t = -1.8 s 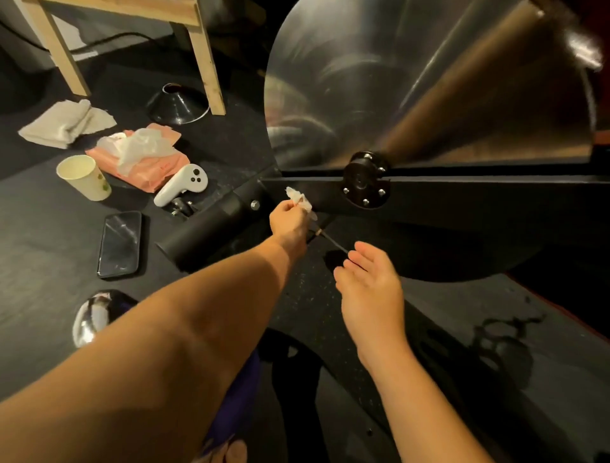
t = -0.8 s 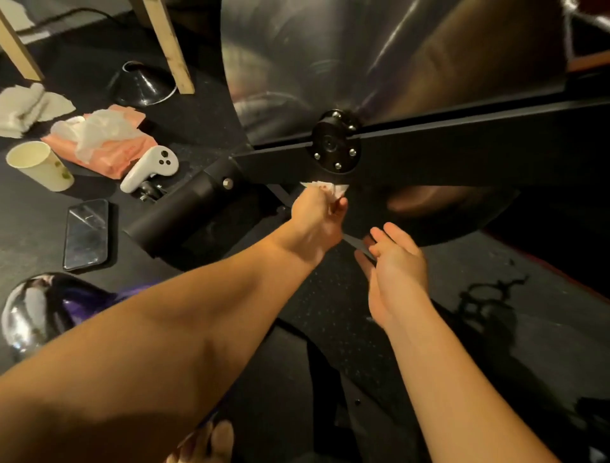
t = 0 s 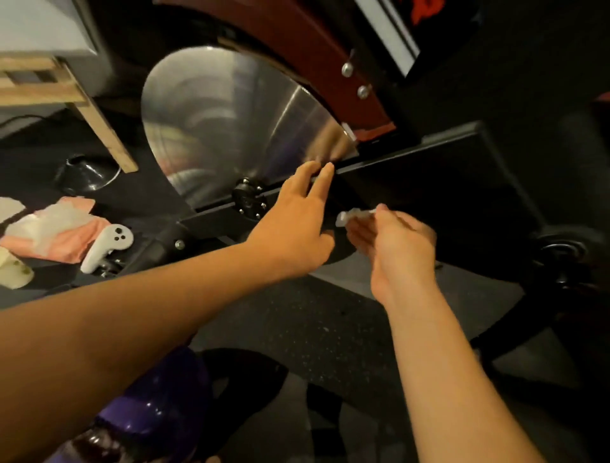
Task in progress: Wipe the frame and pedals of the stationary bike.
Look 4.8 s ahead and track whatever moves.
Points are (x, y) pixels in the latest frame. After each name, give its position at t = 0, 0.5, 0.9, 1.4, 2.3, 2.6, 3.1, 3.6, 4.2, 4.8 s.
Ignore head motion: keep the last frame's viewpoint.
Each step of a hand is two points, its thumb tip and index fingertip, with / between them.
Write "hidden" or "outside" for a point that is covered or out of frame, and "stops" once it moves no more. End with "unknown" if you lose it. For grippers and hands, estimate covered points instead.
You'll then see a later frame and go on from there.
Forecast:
white wet wipe: (353, 216) (398, 209) (457, 210) (458, 222) (534, 295) outside outside outside outside outside
left hand: (330, 232)/(329, 160) (351, 237)/(323, 185) (436, 216)/(442, 211) (444, 221)/(451, 212) (573, 290)/(558, 246) (550, 292)/(560, 246) outside/(602, 303) outside outside outside
right hand: (372, 213)/(366, 213) (404, 220)/(402, 212) (443, 211)/(459, 214) (437, 216)/(445, 224) (516, 294)/(514, 286) outside outside outside outside outside

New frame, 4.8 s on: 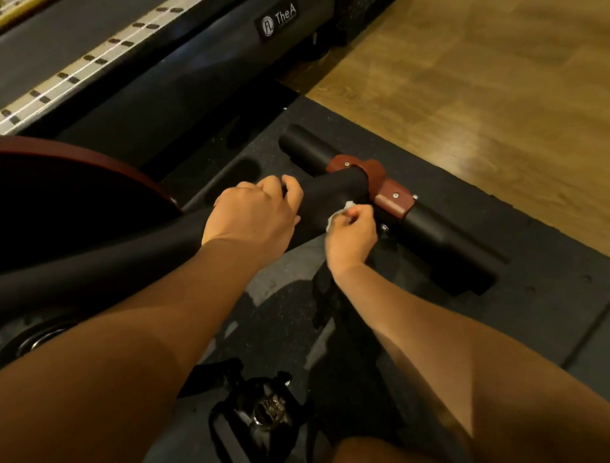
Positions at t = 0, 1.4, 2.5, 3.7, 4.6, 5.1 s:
white wet wipe: (340, 213) (440, 221) (387, 230) (400, 205) (451, 248) (414, 187)
left hand: (300, 209)/(293, 166) (309, 200)/(276, 187) (312, 201)/(278, 186) (316, 199)/(278, 190) (313, 201)/(273, 196) (315, 199)/(276, 196)
right hand: (344, 214)/(344, 213) (437, 233)/(439, 214) (406, 247)/(385, 230) (400, 189)/(408, 179) (439, 267)/(448, 245) (410, 184)/(418, 184)

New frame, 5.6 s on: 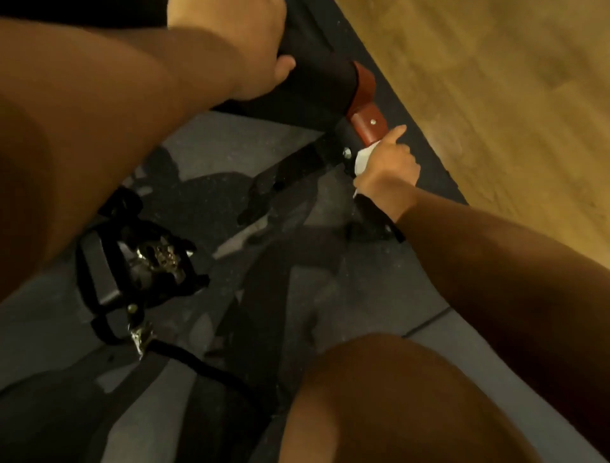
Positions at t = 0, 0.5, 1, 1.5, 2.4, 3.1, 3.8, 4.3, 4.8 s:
white wet wipe: (365, 160) (405, 222) (118, 60) outside outside (12, 72) (134, 177) (153, 266) (111, 301)
black bike pedal with toe cage and strap: (141, 265) (141, 265) (141, 265) (141, 265) (141, 265) (138, 265) (131, 268) (106, 280) (96, 286)
left hand: (286, 61)/(260, 35) (292, 225)/(288, 188) (12, 197)/(28, 181) outside outside (88, 230)/(121, 254) (63, 255)/(110, 266) (41, 259)/(42, 256) (32, 264)/(52, 255)
right hand: (357, 187)/(404, 129) (394, 248)/(420, 223) (71, 14)/(113, 103) outside outside outside (138, 202)/(150, 198) (165, 290)/(173, 281) (132, 317)/(156, 307)

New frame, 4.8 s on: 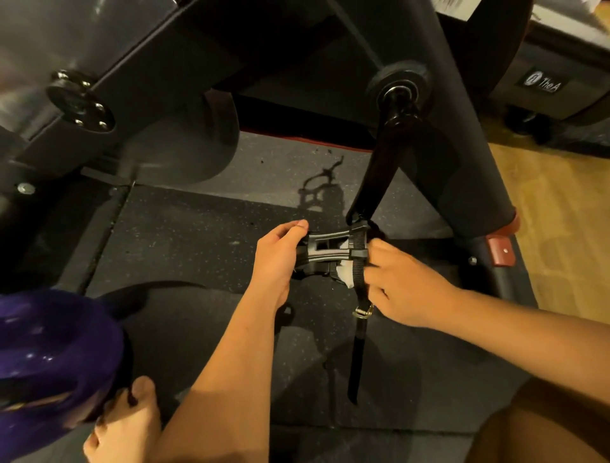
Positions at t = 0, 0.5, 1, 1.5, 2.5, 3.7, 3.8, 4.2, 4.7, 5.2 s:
white wet wipe: (346, 269) (330, 268) (383, 267) (395, 274) (349, 201) (368, 205) (375, 208) (378, 187) (357, 213) (381, 220)
black bike pedal with toe cage and strap: (334, 256) (335, 250) (339, 253) (359, 252) (352, 257) (355, 262) stops
left hand: (306, 224)/(312, 225) (306, 221)/(311, 223) (308, 218)/(314, 220) (339, 201)/(342, 205) (333, 187)/(353, 206) (342, 175)/(346, 162) (369, 177)/(364, 165) (356, 194)/(359, 192) (333, 189)/(341, 186) (357, 189)/(357, 184)
right hand: (365, 285)/(361, 288) (342, 276)/(331, 269) (397, 281)/(387, 276) (404, 261)/(403, 275) (354, 200)/(361, 213) (384, 195)/(386, 197) (385, 205)/(384, 201) (361, 188)/(366, 179) (345, 210)/(357, 209) (397, 226)/(390, 201)

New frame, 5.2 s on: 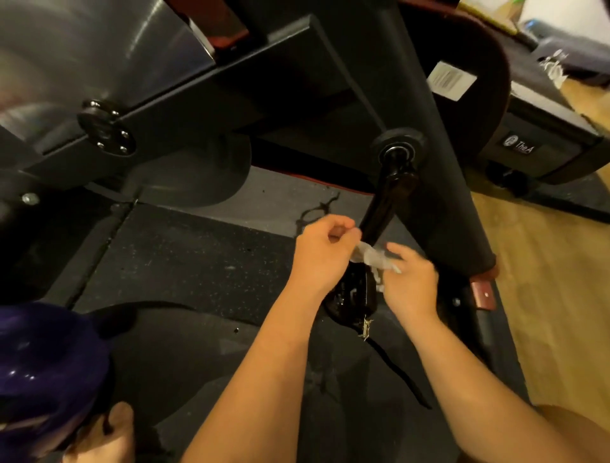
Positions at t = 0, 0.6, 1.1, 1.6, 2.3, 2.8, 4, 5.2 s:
white wet wipe: (376, 260) (188, 182) outside outside outside outside outside (42, 186)
left hand: (356, 230)/(356, 224) (175, 196)/(184, 192) outside outside outside outside outside outside
right hand: (389, 266)/(384, 242) (177, 158)/(161, 165) outside outside outside outside outside (71, 195)/(75, 195)

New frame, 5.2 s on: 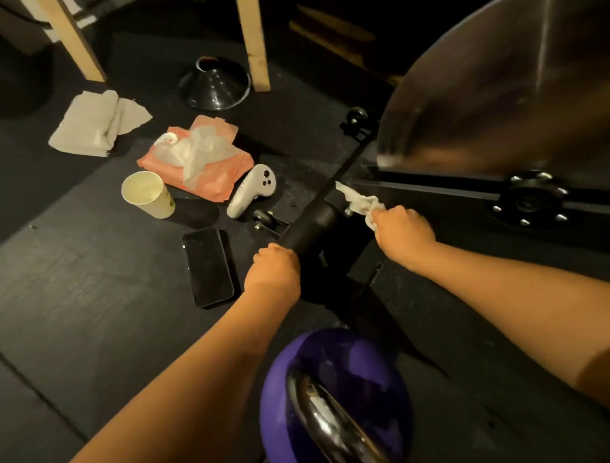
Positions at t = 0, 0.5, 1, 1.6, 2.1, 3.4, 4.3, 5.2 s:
white wet wipe: (361, 203) (380, 203) (402, 203) (419, 206) (409, 180) (478, 223) (496, 220) (573, 210)
left hand: (282, 280)/(270, 256) (291, 277)/(275, 258) (298, 281)/(283, 256) (298, 283)/(275, 252) (297, 282)/(278, 251) (296, 277)/(271, 258) (295, 268)/(291, 251) (524, 369)/(506, 327)

